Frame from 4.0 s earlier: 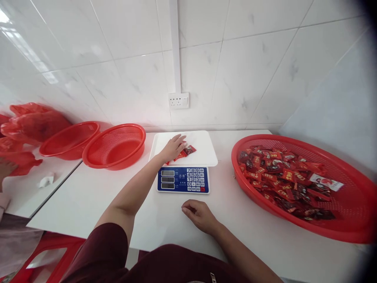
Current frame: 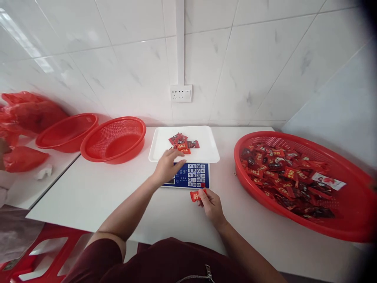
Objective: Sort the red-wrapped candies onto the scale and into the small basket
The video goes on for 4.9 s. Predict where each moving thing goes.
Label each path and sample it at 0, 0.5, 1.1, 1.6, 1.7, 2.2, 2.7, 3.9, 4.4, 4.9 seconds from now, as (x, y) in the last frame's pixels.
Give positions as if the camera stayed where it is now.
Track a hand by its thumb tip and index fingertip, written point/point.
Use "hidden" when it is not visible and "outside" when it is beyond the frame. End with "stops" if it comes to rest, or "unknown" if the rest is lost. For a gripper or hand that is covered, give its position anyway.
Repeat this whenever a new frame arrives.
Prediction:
small red candy with yellow lettering: (195, 196) (191, 199) (190, 199) (189, 200) (189, 200) (190, 199) (188, 201) stops
small red candy: hidden (171, 146) (170, 144) (123, 137) (124, 138) (128, 142) stops
dark red wrapped candies: (177, 139) (177, 139) (177, 139) (177, 139) (177, 139) (181, 141) (179, 140) (170, 146) (144, 126) (109, 146)
left hand: (185, 161)/(186, 159) (170, 154)/(173, 145) (167, 145)/(172, 145) (125, 133)/(125, 128) (138, 136)/(138, 131) (178, 143)/(183, 138) (176, 141)/(178, 138) (169, 147)/(167, 141) (146, 129)/(145, 125) (165, 138)/(164, 133)
right hand: (200, 190)/(199, 203) (194, 192)/(197, 205) (193, 193)/(197, 205) (191, 195)/(195, 206) (191, 195)/(195, 206) (192, 193)/(197, 205) (190, 195)/(195, 206) stops

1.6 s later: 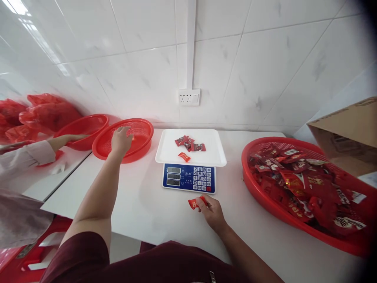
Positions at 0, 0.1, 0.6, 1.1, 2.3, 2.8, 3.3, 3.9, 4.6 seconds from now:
dark red wrapped candies: (184, 141) (184, 141) (187, 143) (186, 142) (176, 147) (153, 127) (120, 144) stops
dark red and black candy: (200, 147) (200, 147) (200, 147) (200, 147) (200, 147) (200, 147) (200, 147) (201, 146) (180, 129)
left hand: (134, 133)/(134, 128) (146, 136)/(146, 132) (184, 145)/(189, 141) (182, 143)/(184, 141) (176, 148)/(174, 143) (154, 131)/(153, 127) (172, 140)/(171, 135) (199, 148)/(200, 146) (179, 134)/(182, 130)

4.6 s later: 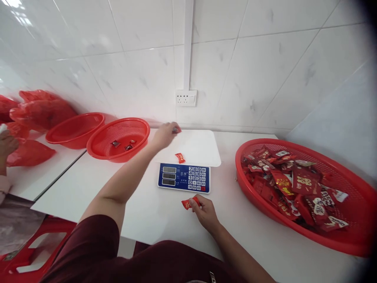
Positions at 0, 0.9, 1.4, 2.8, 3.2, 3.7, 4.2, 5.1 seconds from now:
small red candy with yellow lettering: (187, 204) (188, 203) (188, 202) (180, 150) stops
white packet with red lettering: hidden hidden hidden hidden (347, 156) (289, 150) (189, 194) (186, 188)
red and yellow packet: hidden hidden hidden (309, 170) (334, 174) (295, 172) (206, 209) (203, 145)
dark red packet with white lettering: hidden hidden hidden hidden hidden (284, 187) (258, 178) (223, 166)
left hand: (175, 134)/(178, 131) (173, 154)/(178, 154) (168, 160)/(169, 157) (200, 195)/(204, 196) (200, 196)/(205, 198) (201, 196)/(205, 196) (193, 208)/(205, 196) (193, 185)/(198, 184)
right hand: (190, 198)/(195, 210) (190, 197)/(195, 209) (190, 196)/(190, 208) (318, 185)/(308, 165) (337, 163)/(346, 150) (288, 156)/(289, 154) (192, 196)/(184, 192) (207, 146)/(208, 150)

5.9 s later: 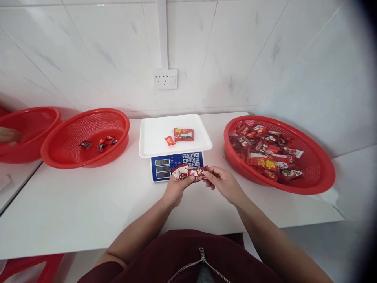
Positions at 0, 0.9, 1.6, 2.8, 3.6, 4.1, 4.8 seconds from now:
white packet with red lettering: (181, 173) (202, 193) (203, 190) (203, 191) (201, 190) (200, 189) (202, 197)
dark red packet with white lettering: (199, 173) (183, 146) stops
red packet with white logo: hidden hidden hidden hidden (185, 124) (189, 121) (229, 149)
left hand: (197, 177)/(192, 169) (210, 194)/(206, 194) (210, 189)/(208, 189) (210, 191)/(208, 190) (209, 192)/(208, 190) (207, 192)/(207, 189) (211, 198)/(208, 198)
right hand: (203, 171)/(203, 176) (203, 182)/(201, 187) (272, 165)/(262, 152) (258, 135)/(257, 129) (182, 129)/(179, 124) (184, 125)/(181, 120) (224, 148)/(224, 145)

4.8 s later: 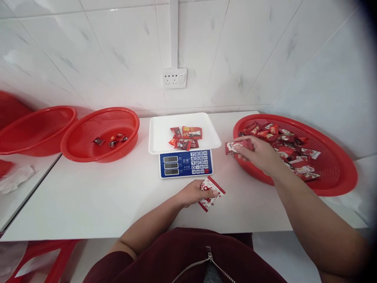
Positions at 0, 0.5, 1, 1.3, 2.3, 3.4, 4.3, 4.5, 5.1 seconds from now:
red packet with white logo: (239, 147) (188, 132) (188, 132) (188, 132) (188, 132) (185, 130) (177, 130) stops
small dark red candy: (176, 131) (176, 131) (176, 131) (176, 131) (176, 131) (176, 131) (176, 131) (175, 144) (174, 140)
left hand: (220, 194)/(216, 195) (220, 189)/(216, 192) (222, 193)/(216, 198) (222, 196)/(218, 197) (168, 144)/(177, 143) (186, 139)/(191, 137) (175, 135)/(175, 128) (173, 142)/(170, 141) (176, 144)/(171, 141)
right hand: (234, 145)/(233, 142) (205, 142)/(205, 128) (214, 189)/(218, 194) (214, 187)/(220, 196) (219, 186)/(227, 197) (222, 184)/(224, 192) stops

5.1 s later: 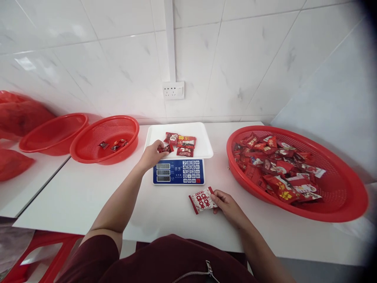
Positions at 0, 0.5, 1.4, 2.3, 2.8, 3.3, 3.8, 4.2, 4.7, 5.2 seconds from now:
white packet with red lettering: (203, 200) (203, 200) (202, 201) (205, 220) (205, 217) (207, 219) (209, 216) (206, 216) (205, 218) (200, 210)
red and yellow packet: (187, 141) (187, 141) (187, 141) (187, 141) (187, 141) (187, 141) (187, 141) (189, 141) (180, 137) (178, 136)
dark red packet with white lettering: (185, 151) (185, 151) (185, 151) (185, 151) (185, 151) (185, 151) (185, 151) (189, 151) (178, 146) (177, 145)
red packet with white logo: (172, 138) (172, 138) (172, 138) (172, 138) (172, 138) (172, 138) (172, 138) (169, 137) (166, 136) (164, 135)
small dark red candy: (166, 148) (159, 146) (166, 150) (187, 199) (187, 199) (188, 200) (169, 149) (166, 148) (163, 148) (160, 147)
left hand: (168, 152)/(164, 149) (166, 149)/(165, 144) (167, 152)/(163, 148) (187, 190)/(181, 192) (186, 190)/(180, 199) (187, 191)/(181, 201) (165, 146)/(165, 148) (191, 151)/(190, 140) (178, 138)/(179, 133) (199, 218)/(192, 217)
right hand: (209, 194)/(213, 203) (210, 194)/(213, 204) (209, 196)/(213, 205) (195, 195)/(196, 203) (196, 191)/(200, 201) (196, 191)/(200, 201) (197, 191)/(197, 198) (196, 192)/(196, 198) (196, 193)/(196, 198) (199, 193)/(198, 195)

